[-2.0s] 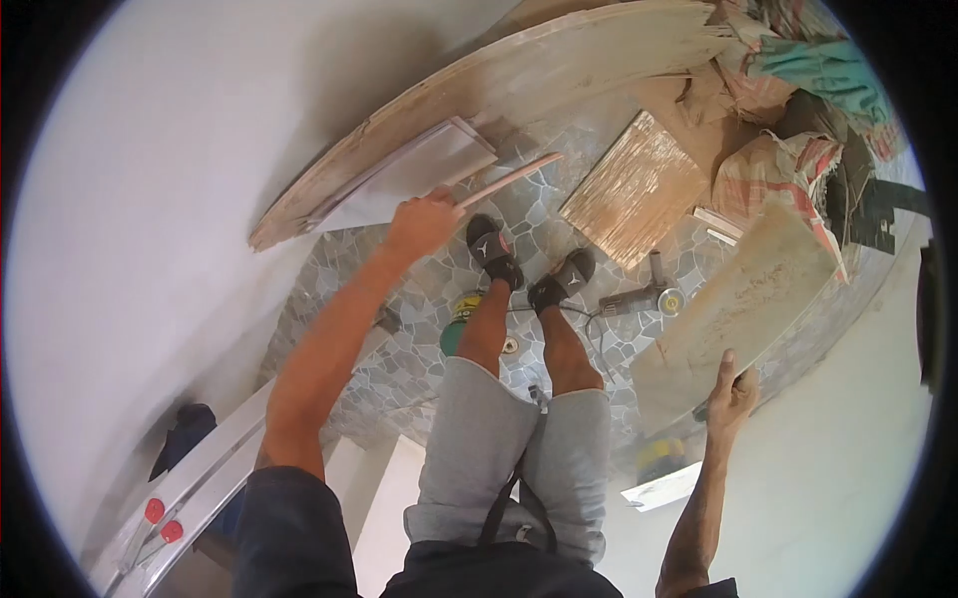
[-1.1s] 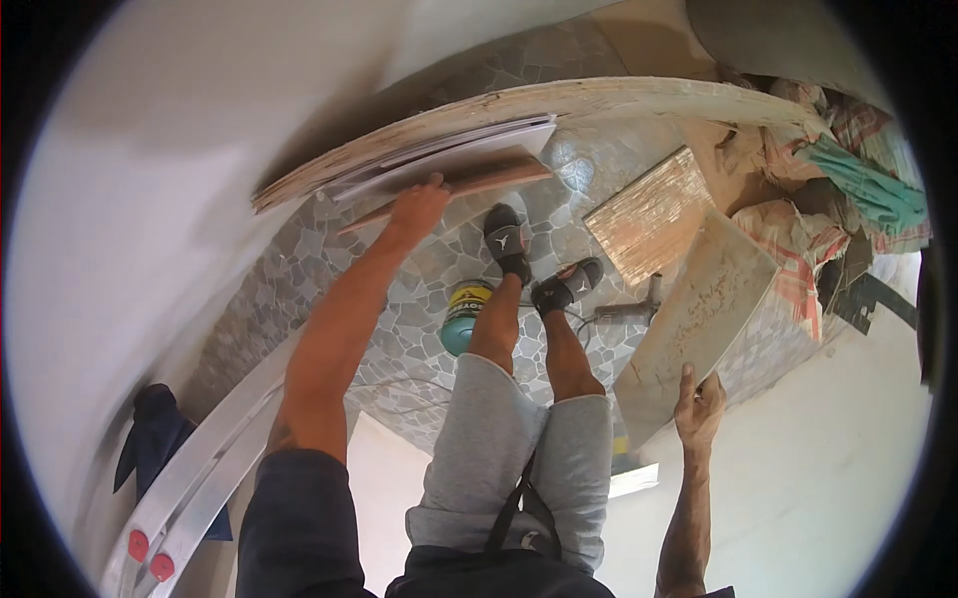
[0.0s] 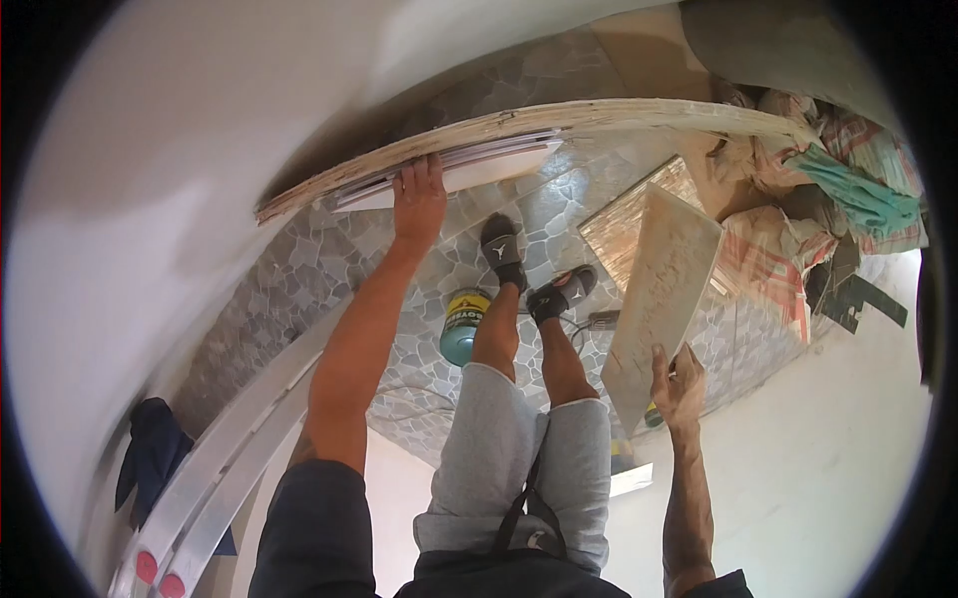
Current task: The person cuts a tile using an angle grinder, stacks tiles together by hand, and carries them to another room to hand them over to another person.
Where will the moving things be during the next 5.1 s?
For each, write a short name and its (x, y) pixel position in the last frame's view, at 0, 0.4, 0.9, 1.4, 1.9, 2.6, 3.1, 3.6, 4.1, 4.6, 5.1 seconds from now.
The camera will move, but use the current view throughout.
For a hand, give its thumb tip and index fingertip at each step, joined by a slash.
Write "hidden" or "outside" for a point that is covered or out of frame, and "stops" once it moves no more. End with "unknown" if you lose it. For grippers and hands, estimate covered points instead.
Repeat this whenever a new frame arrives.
stack of white square tiles: (449, 170) (450, 169) (451, 171) (452, 176) (466, 198) (491, 187) (483, 191) (482, 191) (484, 193) (489, 193) (492, 192)
narrow stained cut tile: (662, 303) (671, 304) (673, 305) (675, 307) (683, 317) (711, 322) (675, 286) (652, 229) (633, 226) stops
left hand: (440, 191)/(432, 153) (445, 188)/(433, 151) (451, 194)/(438, 156) (449, 195)/(440, 163) (456, 217)/(455, 194) (462, 228)/(458, 201) (464, 226)/(456, 196) (475, 217)/(454, 199) (482, 220)/(459, 206) (486, 232)/(465, 217) (486, 229)/(471, 212)
right hand: (660, 349)/(665, 350) (665, 346)/(668, 349) (664, 347)/(668, 348) (666, 347)/(667, 350) (674, 347)/(669, 351) (704, 342)/(697, 346) (677, 297)/(670, 298) (659, 233)/(659, 235) (642, 232)/(643, 237) (639, 229)/(645, 237) (631, 232)/(639, 239)

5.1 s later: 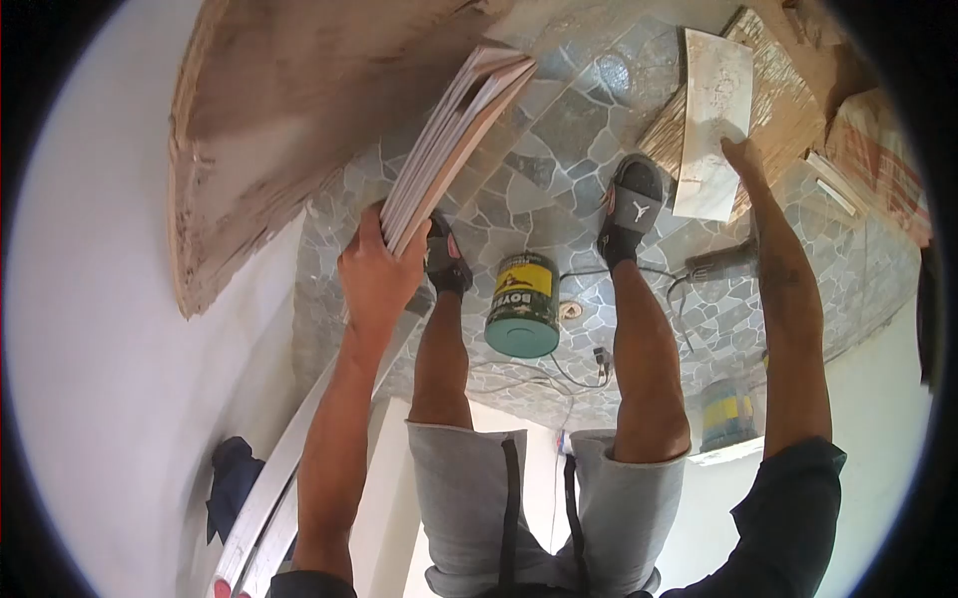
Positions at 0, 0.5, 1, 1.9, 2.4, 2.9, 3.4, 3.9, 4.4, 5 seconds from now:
stack of white square tiles: (454, 144) (451, 152) (471, 153) (477, 201) (485, 245) (504, 258) (478, 252) (452, 245) (467, 229) (457, 232)
left hand: (425, 225)/(390, 208) (426, 224)/(385, 208) (432, 232)/(395, 205) (460, 264)/(428, 242) (443, 282)/(424, 261) (424, 282)/(431, 273) (400, 260)/(416, 257) (382, 244)/(405, 248) (371, 237)/(394, 240) (375, 236)/(392, 236)
right hand: (719, 135)/(733, 144) (477, 249)/(488, 233) (390, 253)/(410, 230) (535, 282)/(508, 283) (583, 313)/(565, 334) (587, 312)/(581, 324) (502, 314)/(522, 312) (446, 310)/(465, 308) (630, 225)/(559, 218) (533, 160)/(538, 177)

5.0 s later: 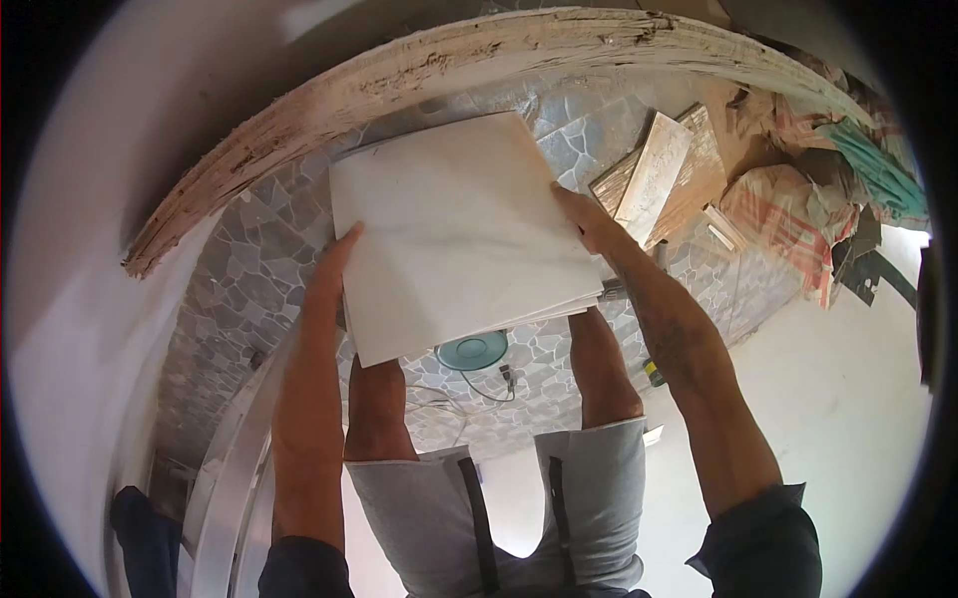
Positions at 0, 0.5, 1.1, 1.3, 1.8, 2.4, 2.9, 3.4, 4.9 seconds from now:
stack of white square tiles: (457, 235) (450, 235) (468, 252) (507, 297) outside outside outside outside (185, 571)
left hand: (361, 224)/(362, 232) (359, 215)/(353, 214) (381, 247)/(364, 244) (403, 302)/(377, 282) outside outside outside outside (214, 572)/(214, 563)
right hand: (552, 183)/(536, 198) (530, 176)/(519, 192) (556, 192)/(567, 206) (639, 238)/(633, 243) (829, 580)/(823, 520) unknown

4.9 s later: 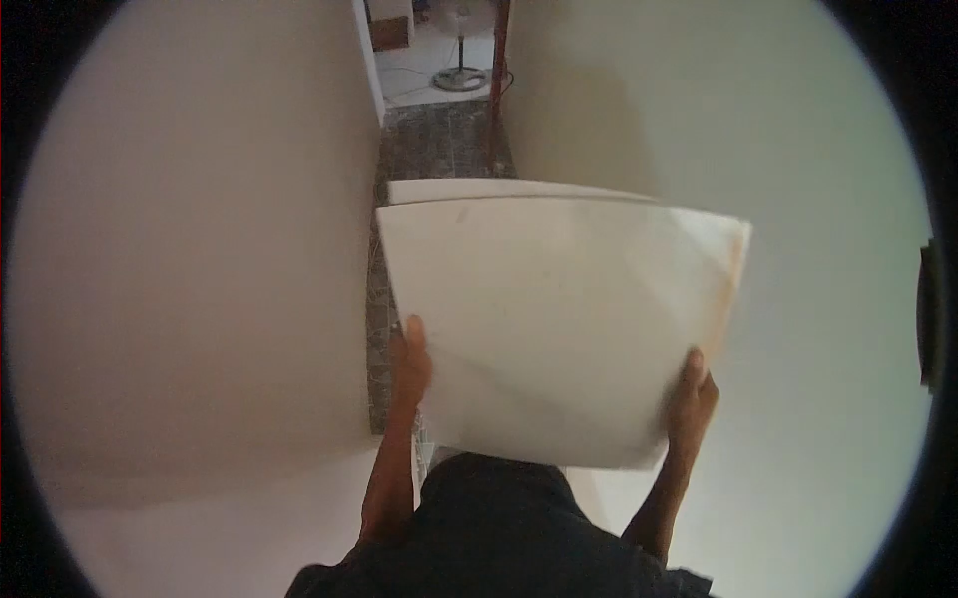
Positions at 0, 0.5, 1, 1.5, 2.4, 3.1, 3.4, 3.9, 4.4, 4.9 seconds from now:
stack of white square tiles: (554, 329) (435, 110) (412, 39) (412, 8) outside outside outside outside outside outside
left hand: (408, 319)/(414, 328) (322, 156)/(335, 176) (348, 57)/(355, 71) (358, 27)/(363, 37) outside outside outside outside outside outside
right hand: (691, 347)/(677, 362) (519, 72)/(533, 104) (460, 21)/(469, 35) outside/(459, 2) outside outside outside outside outside outside

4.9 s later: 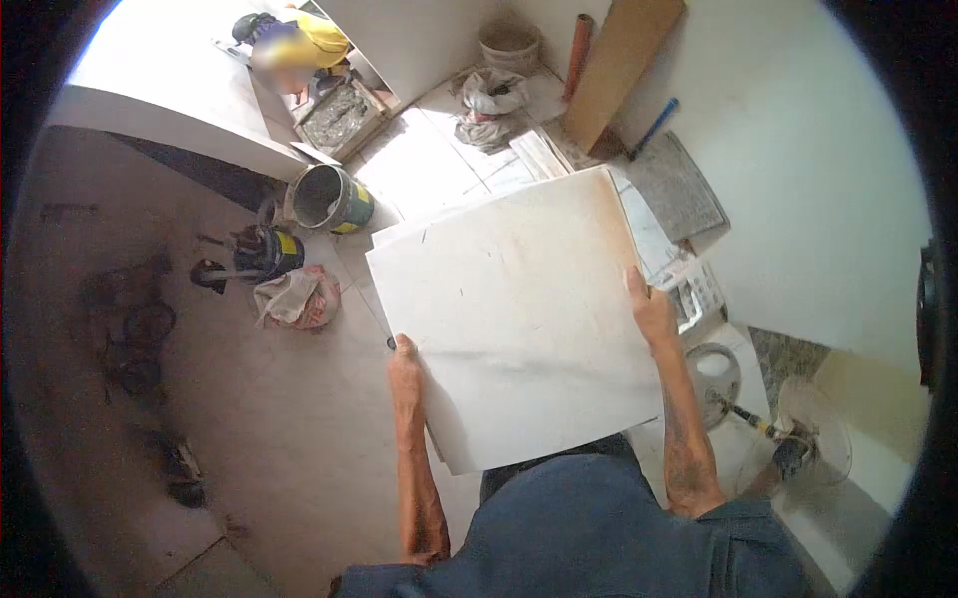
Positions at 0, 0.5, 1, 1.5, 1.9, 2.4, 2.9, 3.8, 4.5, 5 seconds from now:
stack of white square tiles: (516, 321) (438, 187) (454, 174) (459, 200) stops
left hand: (400, 334)/(420, 344) (350, 194)/(372, 210) (393, 187)/(406, 203) (414, 210)/(425, 221) (418, 211)/(425, 220) (419, 206)/(428, 218) (419, 205)/(425, 216) (425, 210)/(424, 221) stops
right hand: (631, 268)/(634, 303) (531, 136)/(546, 173) (502, 135)/(520, 156) (489, 162)/(509, 176) (486, 166)/(502, 180) stops

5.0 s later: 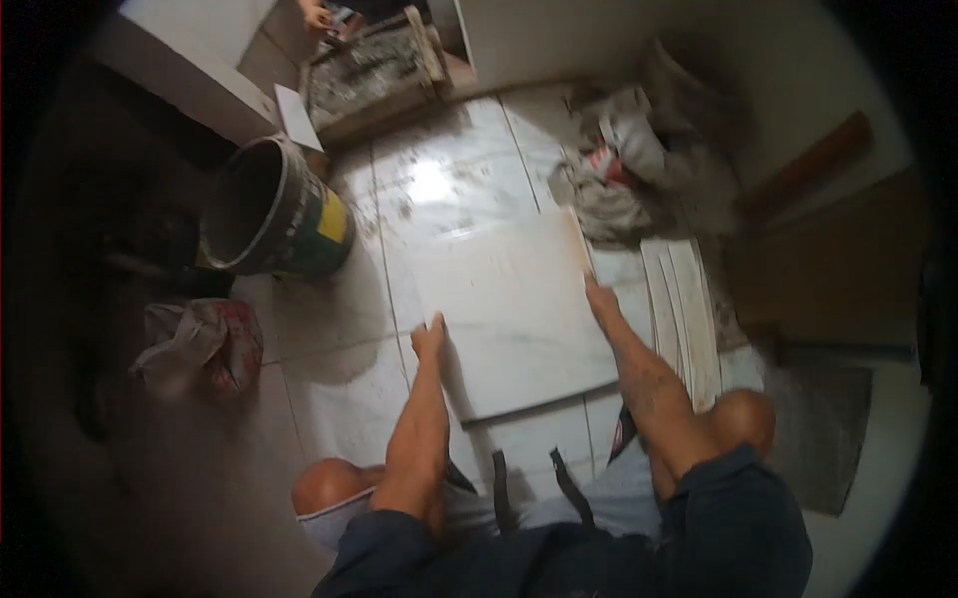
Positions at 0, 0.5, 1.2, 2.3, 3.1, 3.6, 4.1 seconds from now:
stack of white square tiles: (512, 317) (513, 319) (515, 312) (484, 285) hidden outside outside
left hand: (441, 312)/(429, 323) (440, 311)/(422, 323) (448, 313)/(423, 322) (307, 298)/(345, 354) (143, 18)/(154, 41) outside/(199, 6) outside/(227, 1)
right hand: (584, 270)/(592, 292) (584, 271)/(593, 293) (581, 249)/(598, 270) (670, 157)/(704, 242) unknown

